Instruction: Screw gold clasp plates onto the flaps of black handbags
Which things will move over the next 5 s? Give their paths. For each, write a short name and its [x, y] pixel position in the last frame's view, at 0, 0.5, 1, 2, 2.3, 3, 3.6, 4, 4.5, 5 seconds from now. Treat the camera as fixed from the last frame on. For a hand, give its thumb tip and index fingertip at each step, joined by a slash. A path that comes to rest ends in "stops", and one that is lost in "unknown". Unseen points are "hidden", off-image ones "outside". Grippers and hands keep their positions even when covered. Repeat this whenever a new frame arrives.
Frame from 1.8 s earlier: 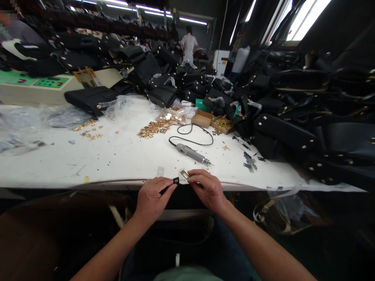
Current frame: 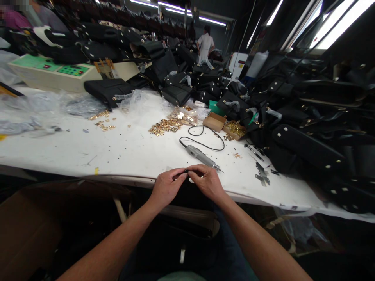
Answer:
left hand: [186, 174]/[189, 170] [185, 172]/[188, 173] [183, 179]/[186, 177] [188, 178]/[186, 180] [188, 178]/[186, 179] [186, 179]/[187, 179] [186, 180]/[188, 179] [185, 179]/[188, 179] [186, 180]/[187, 181] [186, 180]/[186, 182]

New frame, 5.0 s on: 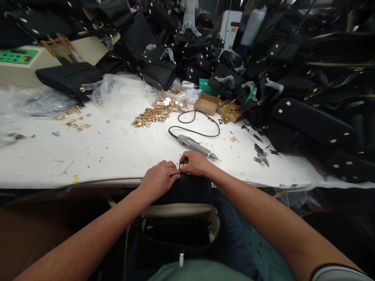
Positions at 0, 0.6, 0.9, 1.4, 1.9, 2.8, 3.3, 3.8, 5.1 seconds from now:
black handbag with beige-trimmed opening: [180, 222] [179, 222] [180, 221] [180, 222] [180, 221] [180, 221] [181, 220] [180, 218] [188, 180]
left hand: [178, 176]/[180, 177] [178, 175]/[179, 177] [178, 175]/[180, 174] [179, 175]/[180, 175] [178, 169]/[177, 171] [176, 171]/[177, 173] [179, 169]/[177, 168] [177, 169]/[179, 166] [176, 165]/[178, 166]
right hand: [182, 169]/[181, 163] [183, 168]/[181, 164] [183, 169]/[181, 163] [182, 169]/[181, 164] [182, 169]/[181, 163] [182, 169]/[181, 164] [181, 165]/[181, 163] [180, 163]/[181, 163] [225, 121]/[224, 121]

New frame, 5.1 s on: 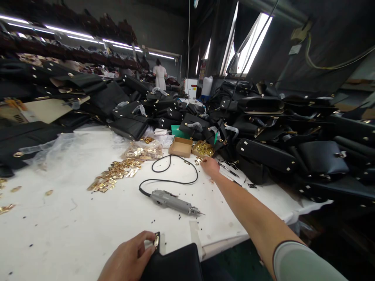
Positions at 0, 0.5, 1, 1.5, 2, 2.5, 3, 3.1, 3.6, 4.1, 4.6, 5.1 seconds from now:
black handbag with beige-trimmed opening: [170, 267] outside outside outside outside outside outside outside outside outside stops
gold clasp frame: [157, 240] [157, 246] [153, 254] hidden hidden hidden hidden hidden hidden hidden hidden hidden
gold clasp backing plate: [199, 161] [181, 216] [155, 254] [155, 254] [155, 256] [156, 253] [157, 248] [157, 250] [157, 251] [157, 247] stops
left hand: [151, 245]/[155, 243] [151, 252]/[157, 245] [148, 254]/[158, 252] [150, 270]/[157, 249] [153, 266]/[156, 249] [153, 266]/[156, 248] [153, 266]/[154, 247] [153, 265]/[154, 248] [156, 259]/[154, 248] [155, 255]/[154, 250] [155, 254]/[157, 240] [156, 254]/[160, 241]
right hand: [202, 164]/[202, 164] [183, 215]/[180, 218] [158, 263]/[153, 261] [159, 250]/[157, 243] [159, 248]/[158, 245] [158, 246]/[158, 242] [158, 241]/[157, 239] [158, 241]/[157, 240] [159, 240]/[157, 241] [161, 240]/[159, 241] [162, 242]/[158, 242] [160, 244]/[159, 242]

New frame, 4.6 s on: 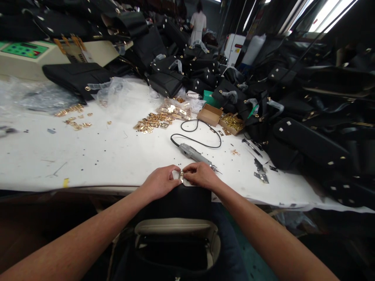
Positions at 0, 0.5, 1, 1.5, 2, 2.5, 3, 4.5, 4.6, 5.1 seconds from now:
black handbag with beige-trimmed opening: [178, 237] [178, 236] [178, 236] [178, 236] [179, 236] [179, 237] [178, 235] [178, 235] [178, 235] [179, 225]
left hand: [180, 181]/[181, 174] [181, 180]/[183, 175] [178, 180]/[179, 178] [179, 181]/[180, 183] [178, 181]/[179, 185] [179, 180]/[179, 182] [179, 180]/[182, 180] stops
right hand: [185, 175]/[182, 175] [184, 176]/[183, 175] [185, 175]/[184, 175] [185, 174]/[184, 174] [185, 174]/[184, 174] [185, 174]/[184, 174] [185, 173]/[184, 174] [185, 172]/[183, 174] [185, 173]/[183, 174] [197, 162]/[198, 154]

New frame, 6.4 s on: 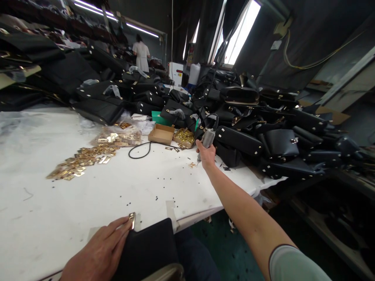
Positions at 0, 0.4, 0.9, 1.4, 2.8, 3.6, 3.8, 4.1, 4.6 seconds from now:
black handbag with beige-trimmed opening: [149, 261] [150, 264] outside outside stops
gray corded electric screwdriver: [206, 144] [207, 145] [175, 168] [151, 186] [151, 188] [152, 186] [151, 187] [152, 186] [153, 180]
right hand: [197, 140]/[200, 143] [198, 140]/[201, 144] [162, 162]/[166, 167] [131, 182]/[138, 187] [129, 187]/[136, 189] [130, 186]/[136, 190] [129, 187]/[136, 190] [130, 187]/[136, 190] [131, 181]/[136, 185]

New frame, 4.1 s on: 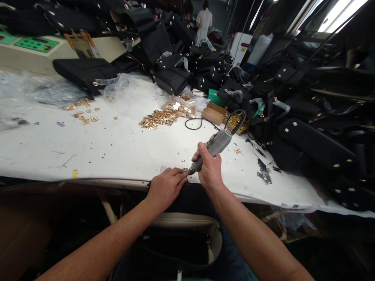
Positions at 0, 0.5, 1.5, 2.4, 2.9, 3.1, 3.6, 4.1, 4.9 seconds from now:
gray corded electric screwdriver: [212, 151] [213, 146] [193, 146] [209, 151] [210, 150] [209, 150] [210, 150] [205, 151] [191, 153]
right hand: [200, 143]/[200, 149] [201, 139]/[200, 145] [179, 149]/[183, 156] [198, 144]/[198, 153] [198, 144]/[197, 154] [196, 145]/[196, 155] [197, 144]/[197, 155] [191, 146]/[192, 156] [174, 160]/[181, 165]

